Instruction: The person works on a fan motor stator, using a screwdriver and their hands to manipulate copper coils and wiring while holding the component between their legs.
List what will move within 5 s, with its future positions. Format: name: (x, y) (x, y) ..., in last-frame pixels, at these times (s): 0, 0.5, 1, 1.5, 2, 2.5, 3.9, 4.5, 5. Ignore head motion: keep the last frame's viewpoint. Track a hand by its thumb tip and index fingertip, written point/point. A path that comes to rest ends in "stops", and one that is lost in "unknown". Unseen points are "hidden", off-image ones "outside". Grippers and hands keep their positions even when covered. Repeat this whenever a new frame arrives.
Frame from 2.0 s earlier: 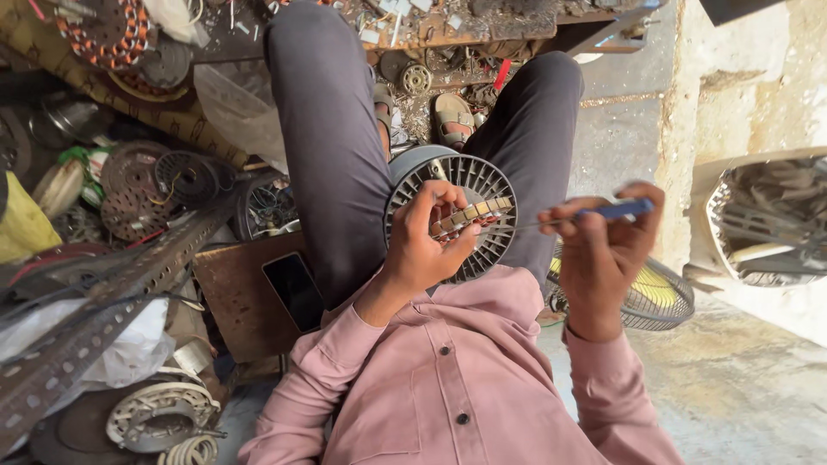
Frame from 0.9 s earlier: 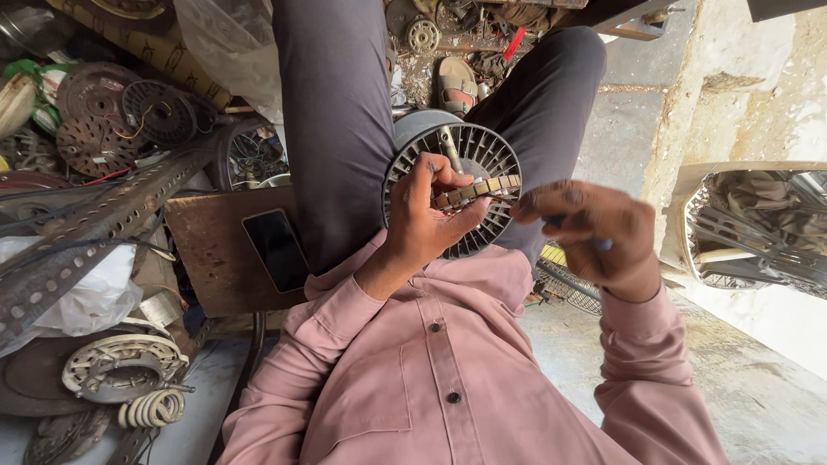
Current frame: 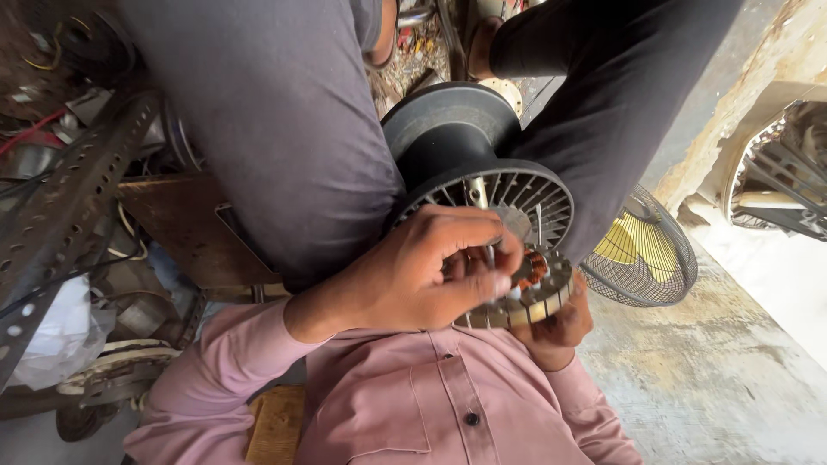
fan motor stator with copper coils and shaft: (512, 287) (492, 280) (471, 293) (469, 298) (472, 295) (475, 287) (507, 289) (510, 302) (508, 301)
blue-handled screwdriver: hidden hidden hidden hidden hidden hidden (737, 271) (643, 221) (644, 217)
left hand: (504, 281)/(506, 267) (490, 282)/(475, 257) (492, 334)/(472, 290) (490, 331)/(471, 300) (491, 329)/(469, 301) (489, 328)/(470, 296) (512, 305)/(499, 276) (515, 326)/(504, 290) (512, 329)/(502, 287)
right hand: (519, 297)/(542, 291) (536, 279)/(525, 267) (500, 299)/(496, 297) (492, 322)/(504, 299) (498, 312)/(515, 301) (524, 306)/(541, 293) (714, 280)/(744, 256) (641, 223)/(641, 206) (643, 218)/(646, 204)

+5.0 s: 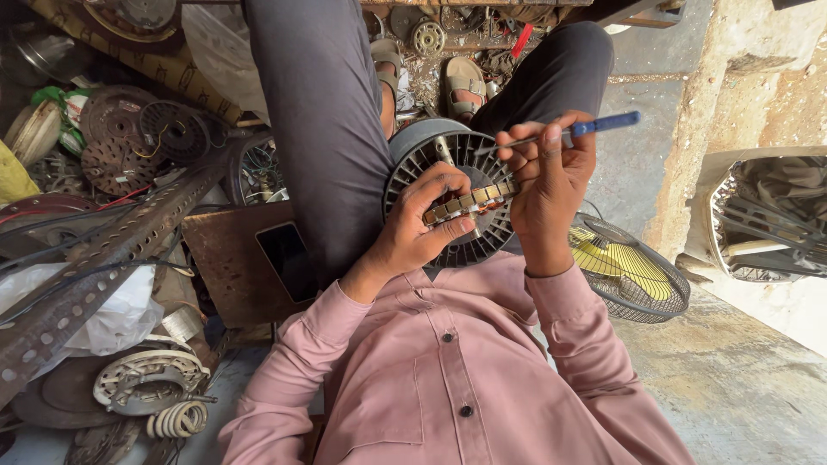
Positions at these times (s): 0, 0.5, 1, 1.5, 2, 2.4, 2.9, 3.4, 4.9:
fan motor stator with copper coils and shaft: (469, 203) (469, 204) (477, 237) (469, 228) (467, 226) (467, 227) (471, 235) stops
blue-handled screwdriver: (560, 133) (538, 214) (564, 141) (519, 160) (514, 159) (503, 162) (489, 167) (495, 159) (497, 160)
left hand: (476, 223)/(464, 195) (471, 220)/(467, 196) (478, 264)/(476, 239) (458, 260)/(468, 244) (459, 256)/(466, 241) (462, 254)/(470, 243) (460, 263)/(471, 247) stops
right hand: (556, 130)/(559, 126) (528, 220)/(527, 215) (574, 150)/(563, 148) (512, 169)/(511, 178) (502, 167)/(507, 181) (493, 173)/(497, 178) (482, 185)/(483, 193) (488, 173)/(490, 180) (490, 174)/(492, 180)

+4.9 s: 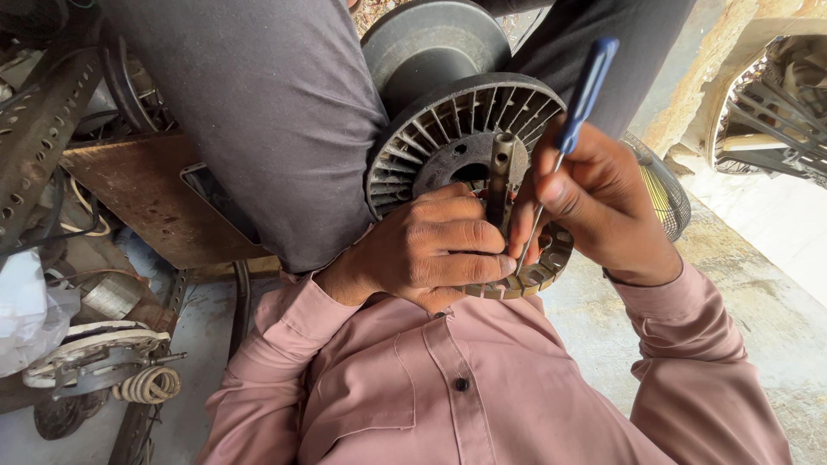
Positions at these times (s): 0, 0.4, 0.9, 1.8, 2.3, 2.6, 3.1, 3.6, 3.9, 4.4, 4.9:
fan motor stator with copper coils and shaft: (504, 245) (504, 244) (504, 244) (510, 248) (515, 210) (518, 211) (517, 213) (511, 215) (514, 207) stops
blue-handled screwdriver: (561, 156) (564, 153) (561, 154) (560, 137) (549, 165) stops
small white insulation paper piece: hidden hidden hidden hidden (525, 227) (527, 223) (555, 250) (551, 251) (535, 269) (508, 282) (520, 251)
left hand: (484, 282)/(507, 271) (487, 281)/(509, 269) (490, 285)/(509, 271) (494, 280)/(512, 258) (519, 234)/(513, 195) (517, 236)/(517, 198) (509, 236)/(510, 197) (501, 236)/(491, 191) (520, 281)/(521, 281) (511, 280)/(497, 268) (530, 268)/(512, 242)
right hand: (547, 181)/(545, 179) (553, 173)/(549, 173) (549, 180)/(544, 178) (570, 156)/(562, 154) (515, 198)/(533, 211) (536, 224)/(554, 229) (568, 242)/(575, 241) (551, 247)/(571, 257) (543, 267)/(560, 266) (506, 284)/(521, 267) (560, 267)/(564, 270)

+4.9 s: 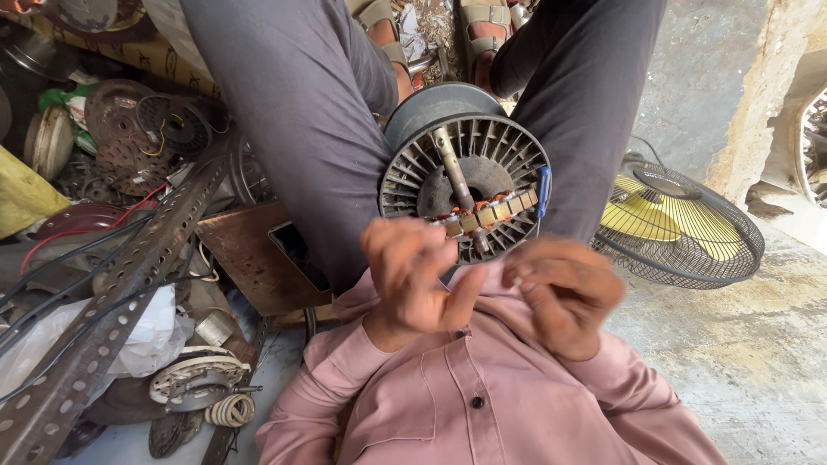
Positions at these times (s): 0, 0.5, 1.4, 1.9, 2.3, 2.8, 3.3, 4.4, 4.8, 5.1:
fan motor stator with copper coils and shaft: (474, 217) (476, 208) (473, 200) (472, 201) (470, 199) (467, 195) (464, 201) stops
small white insulation paper piece: (487, 260) (491, 230) (492, 239) (493, 230) hidden hidden hidden hidden hidden hidden
left hand: (485, 266)/(458, 242) (480, 221)/(471, 196) (483, 228)/(469, 190) (471, 220)/(466, 187) (469, 220)/(465, 187) (472, 212)/(464, 181) (443, 228)/(449, 193) (455, 225)/(449, 200) (455, 224)/(451, 200) (451, 229)/(451, 198)
right hand: (525, 272)/(520, 269) (509, 240)/(498, 223) (522, 230)/(514, 228) (502, 242)/(503, 231) (509, 238)/(494, 219) (504, 224)/(490, 208) (492, 228)/(488, 217) (492, 229)/(471, 217) (493, 233)/(473, 217) (489, 239)/(478, 218)

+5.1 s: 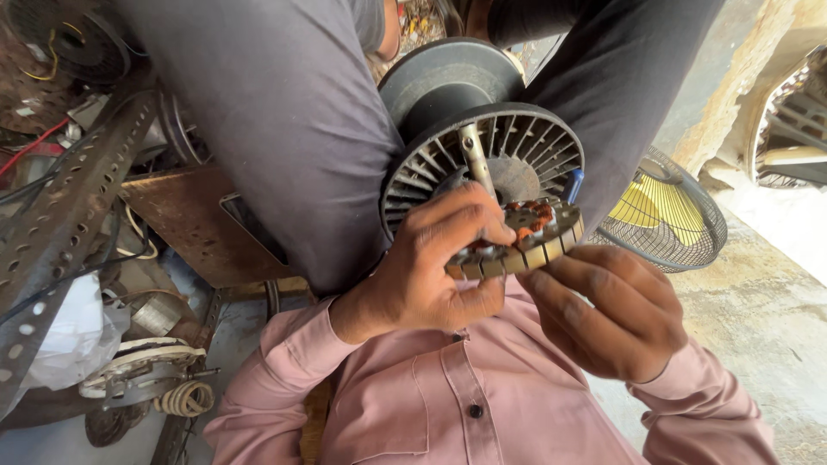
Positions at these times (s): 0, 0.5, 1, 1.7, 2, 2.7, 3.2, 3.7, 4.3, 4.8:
fan motor stator with copper coils and shaft: (510, 240) (516, 222) (514, 218) (504, 225) (502, 239) (511, 252) (515, 249) (509, 250) (506, 245) (507, 242)
left hand: (493, 271)/(500, 238) (513, 271)/(514, 230) (515, 265)/(511, 233) (511, 274)/(516, 235) (505, 273)/(510, 237) (504, 276)/(492, 237) (515, 266)/(504, 234) (503, 282)/(502, 243) (496, 282)/(498, 239) (501, 289)/(503, 245)
right hand: (531, 280)/(529, 264) (530, 257)/(556, 251) (536, 260)/(556, 259) (491, 275)/(525, 270) (524, 279)/(536, 275) (531, 256)/(592, 234) (539, 263)/(608, 234) (538, 280)/(550, 241) (529, 272)/(544, 243) (521, 277)/(557, 249)

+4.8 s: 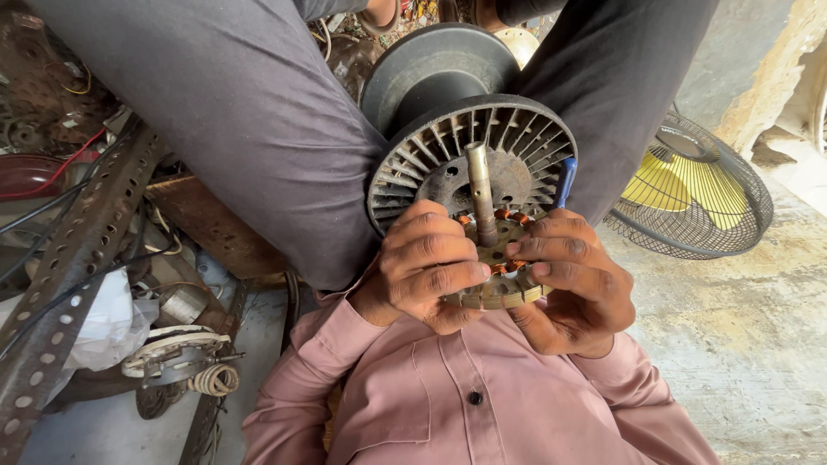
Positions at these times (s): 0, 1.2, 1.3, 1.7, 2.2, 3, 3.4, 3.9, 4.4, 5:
fan motor stator with copper coils and shaft: (491, 262) (500, 257) (498, 255) (501, 256) (510, 267) (497, 281) (452, 305) (503, 279) (513, 276) (508, 272)
left hand: (485, 310)/(486, 266) (504, 284)/(504, 246) (502, 283)/(507, 246) (510, 292)/(507, 254) (508, 290)/(515, 255) (489, 308)/(453, 290) (485, 314)/(439, 304) (497, 277)/(495, 275) (497, 287)/(498, 264) (498, 283)/(499, 269)
right hand: (506, 298)/(542, 270) (521, 269)/(582, 241) (519, 266)/(578, 237) (522, 262)/(576, 240) (519, 253)/(542, 270) (572, 246)/(568, 248) (536, 311)/(535, 312) (544, 287)/(552, 303) (543, 285)/(542, 296) (535, 297)/(534, 306)

